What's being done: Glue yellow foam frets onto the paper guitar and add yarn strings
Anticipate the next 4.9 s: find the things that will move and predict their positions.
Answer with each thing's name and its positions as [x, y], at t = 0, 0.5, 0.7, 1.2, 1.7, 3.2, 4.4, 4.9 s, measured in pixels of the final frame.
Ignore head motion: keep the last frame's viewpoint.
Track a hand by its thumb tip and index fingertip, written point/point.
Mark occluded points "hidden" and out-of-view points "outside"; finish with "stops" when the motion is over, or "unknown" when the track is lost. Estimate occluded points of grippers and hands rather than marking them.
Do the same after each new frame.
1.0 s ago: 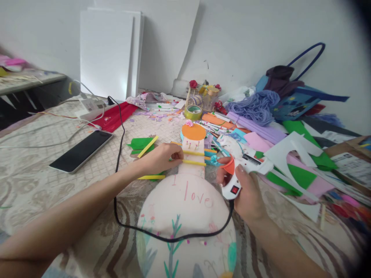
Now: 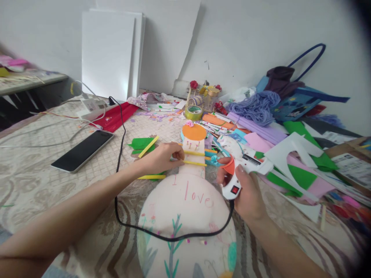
yellow foam strip: [194, 164] [194, 163] [194, 163] [195, 161] [195, 161] [195, 165] [194, 161] [197, 154]
left hand: [182, 163]/[182, 162] [184, 161]/[186, 161] [183, 159]/[185, 159] [184, 157]/[185, 159] [184, 161]/[186, 160] [183, 160]/[184, 160] [182, 162]/[183, 158] [187, 157]/[184, 156]

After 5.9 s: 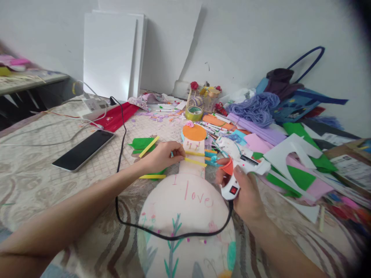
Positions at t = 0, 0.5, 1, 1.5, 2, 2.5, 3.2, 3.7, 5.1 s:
white hot glue gun with orange trigger: [239, 166] [244, 172] [229, 179] [227, 171] [221, 175] [219, 175] [219, 175] [223, 173] [238, 163]
yellow foam strip: [195, 162] [191, 140] [190, 138] [188, 136] [190, 139] [189, 138] [190, 139] [191, 141] [192, 145]
left hand: [183, 158]/[184, 159] [187, 149]/[182, 151] [185, 147]/[182, 150] [183, 146]/[180, 148] [186, 148]/[183, 150] [185, 149]/[181, 151] [185, 150]/[181, 151] [186, 150]/[182, 152] [186, 153]/[181, 154]
right hand: [234, 165]/[220, 165] [235, 173]/[221, 172] [214, 188]/[214, 180] [214, 182]/[211, 177] [211, 185]/[209, 182] [210, 186]/[209, 187] [209, 186]/[209, 187] [211, 182]/[217, 194] [228, 168]/[226, 190]

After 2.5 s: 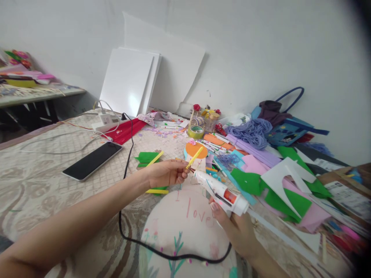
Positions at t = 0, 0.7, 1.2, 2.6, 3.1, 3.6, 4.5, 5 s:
white hot glue gun with orange trigger: [221, 193] [221, 193] [225, 192] [238, 183] [233, 184] [227, 189] [223, 193] [227, 190]
right hand: [212, 203]/[212, 205] [212, 203]/[211, 205] [214, 199]/[220, 212] [229, 187]/[227, 208] [224, 191]/[225, 213] [217, 197]/[213, 201] [213, 203]/[211, 204] [217, 198]/[214, 200]

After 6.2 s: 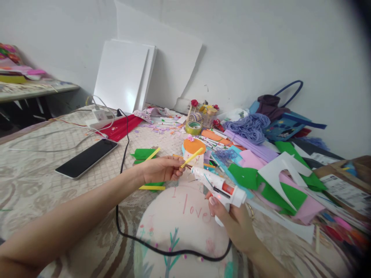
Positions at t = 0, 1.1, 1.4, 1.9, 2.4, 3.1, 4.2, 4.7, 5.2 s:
white hot glue gun with orange trigger: [219, 186] [231, 180] [236, 179] [247, 185] [245, 184] [237, 179] [238, 179] [248, 183] [245, 184]
yellow foam strip: [192, 158] [192, 159] [192, 159] [196, 169] [194, 169] [192, 157] [193, 156] [195, 173] [195, 176]
left hand: [187, 164]/[184, 166] [186, 166]/[182, 167] [186, 166]/[181, 167] [187, 172]/[184, 174] [183, 169]/[183, 171] [184, 162]/[180, 164] [186, 164]/[181, 164] [183, 170]/[183, 172] [183, 171]/[184, 174]
right hand: [210, 197]/[208, 202] [222, 185]/[218, 195] [226, 181]/[219, 191] [241, 185]/[228, 193] [241, 186]/[225, 187] [231, 181]/[220, 191] [234, 182]/[221, 190] [246, 185]/[229, 192] [241, 184]/[225, 193]

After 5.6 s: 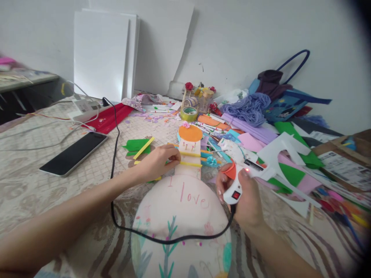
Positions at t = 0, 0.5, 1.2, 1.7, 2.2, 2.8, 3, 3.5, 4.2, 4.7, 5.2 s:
white hot glue gun with orange trigger: [243, 168] [243, 168] [243, 167] [243, 168] [242, 168] [243, 167] [240, 164] [230, 162] [227, 162] [226, 162] [222, 162]
left hand: [177, 161]/[178, 164] [177, 161]/[178, 165] [176, 161]/[178, 165] [176, 161]/[178, 165] [176, 162]/[178, 165] [176, 157]/[179, 159] [175, 158]/[177, 160] [174, 160]/[176, 163] [175, 160]/[176, 164] [177, 157]/[180, 158] [182, 172]/[186, 175]
right hand: [240, 168]/[223, 177] [240, 168]/[224, 175] [240, 168]/[225, 177] [240, 168]/[224, 179] [239, 169]/[223, 178] [240, 169]/[223, 178] [236, 165]/[222, 170] [225, 162]/[212, 164] [222, 163]/[210, 164] [220, 164]/[208, 164] [217, 165]/[205, 166]

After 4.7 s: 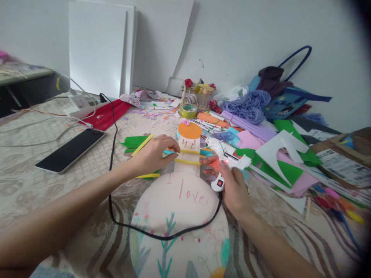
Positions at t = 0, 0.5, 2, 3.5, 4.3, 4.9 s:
left hand: [176, 154]/[179, 155] [181, 169]/[185, 172] [175, 168]/[181, 172] [174, 167]/[180, 171] [174, 168]/[185, 169] [173, 167]/[184, 170]

